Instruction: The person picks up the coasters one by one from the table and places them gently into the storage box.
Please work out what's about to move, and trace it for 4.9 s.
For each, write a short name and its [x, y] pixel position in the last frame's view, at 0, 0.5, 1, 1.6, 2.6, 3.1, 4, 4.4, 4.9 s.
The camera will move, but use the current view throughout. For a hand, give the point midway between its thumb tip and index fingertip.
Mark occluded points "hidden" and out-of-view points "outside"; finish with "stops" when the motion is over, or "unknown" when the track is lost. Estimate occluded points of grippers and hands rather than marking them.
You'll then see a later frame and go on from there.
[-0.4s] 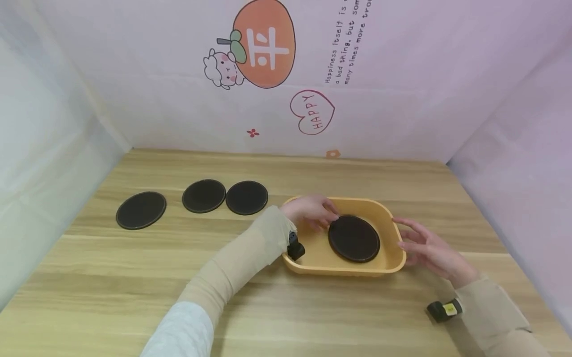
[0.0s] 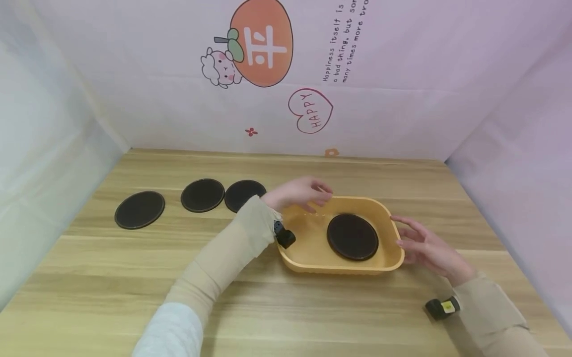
round black coaster: [244, 194] [244, 194] [244, 194] [244, 194] [248, 196] [245, 195] [244, 202] [250, 189] [293, 183]
left hand: [336, 196] [296, 182] [266, 190] [252, 189] [254, 191] [252, 187] [239, 188] [242, 177] [283, 170]

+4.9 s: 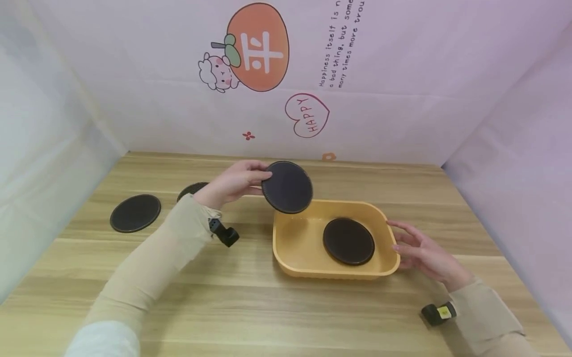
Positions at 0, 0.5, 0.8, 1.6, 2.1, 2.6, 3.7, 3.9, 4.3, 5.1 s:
round black coaster: [287, 186] [339, 198] [351, 219] [346, 235] [346, 238] stops
left hand: [279, 173] [331, 184] [344, 204] [338, 220] [334, 226] [334, 229] [336, 223] [337, 220] [338, 204] [293, 178]

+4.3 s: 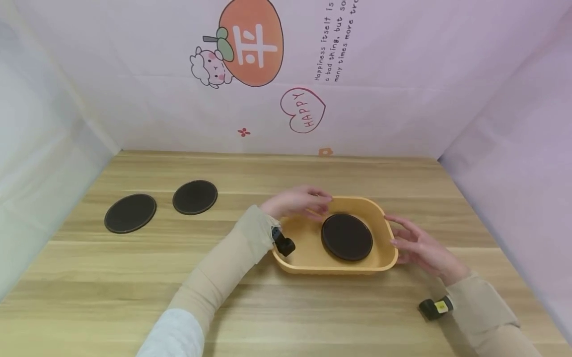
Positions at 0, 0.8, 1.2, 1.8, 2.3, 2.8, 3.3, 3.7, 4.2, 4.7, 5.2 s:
round black coaster: [195, 197] [195, 197] [195, 197] [195, 197] [195, 197] [195, 197] [196, 197] [196, 197] [189, 196] [193, 210] [196, 218]
left hand: [336, 201] [289, 175] [250, 176] [215, 173] [205, 180] [204, 188] [207, 194] [207, 194] [201, 190] [203, 193] [201, 197]

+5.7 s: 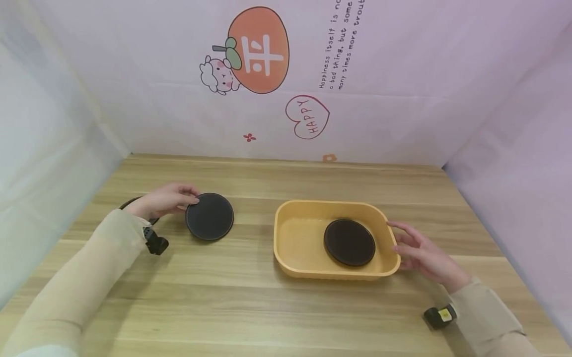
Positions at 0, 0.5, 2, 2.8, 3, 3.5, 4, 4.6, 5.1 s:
round black coaster: [209, 216] [221, 203] [346, 191] [348, 236] [350, 239] stops
left hand: [206, 200] [210, 192] [330, 185] [339, 222] [339, 225] [338, 224] [339, 221] [341, 212] [330, 196]

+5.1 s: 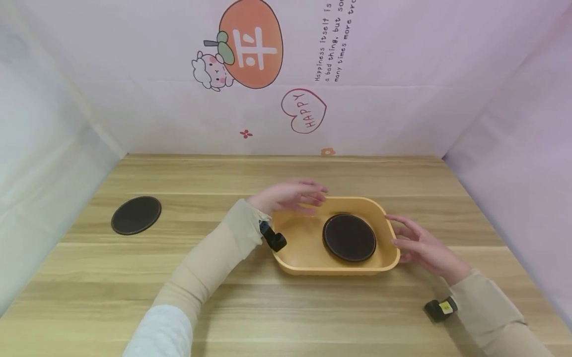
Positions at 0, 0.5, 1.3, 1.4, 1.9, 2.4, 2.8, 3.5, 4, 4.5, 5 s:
round black coaster: [136, 215] [136, 215] [136, 215] [136, 215] [136, 215] [136, 215] [137, 216] [135, 214] [131, 217] [135, 218] [161, 209]
left hand: [328, 192] [295, 180] [226, 183] [217, 184] [172, 191] [153, 200] [153, 211] [147, 208] [139, 203] [147, 198] [160, 193]

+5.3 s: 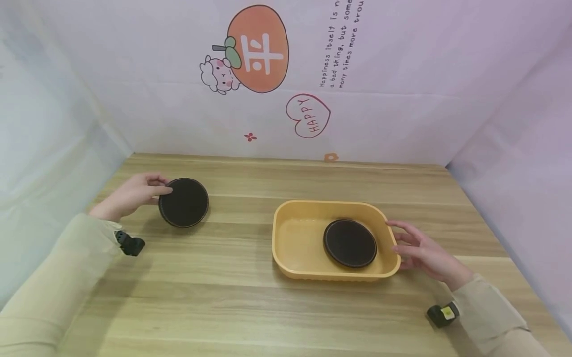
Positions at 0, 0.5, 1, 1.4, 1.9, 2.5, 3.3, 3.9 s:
round black coaster: [183, 202] [219, 192] [268, 192] [313, 195] [348, 216] [353, 234] [349, 238] hidden
left hand: [178, 188] [208, 183] [256, 184] [301, 186] [338, 204] [346, 218] [338, 226] unknown

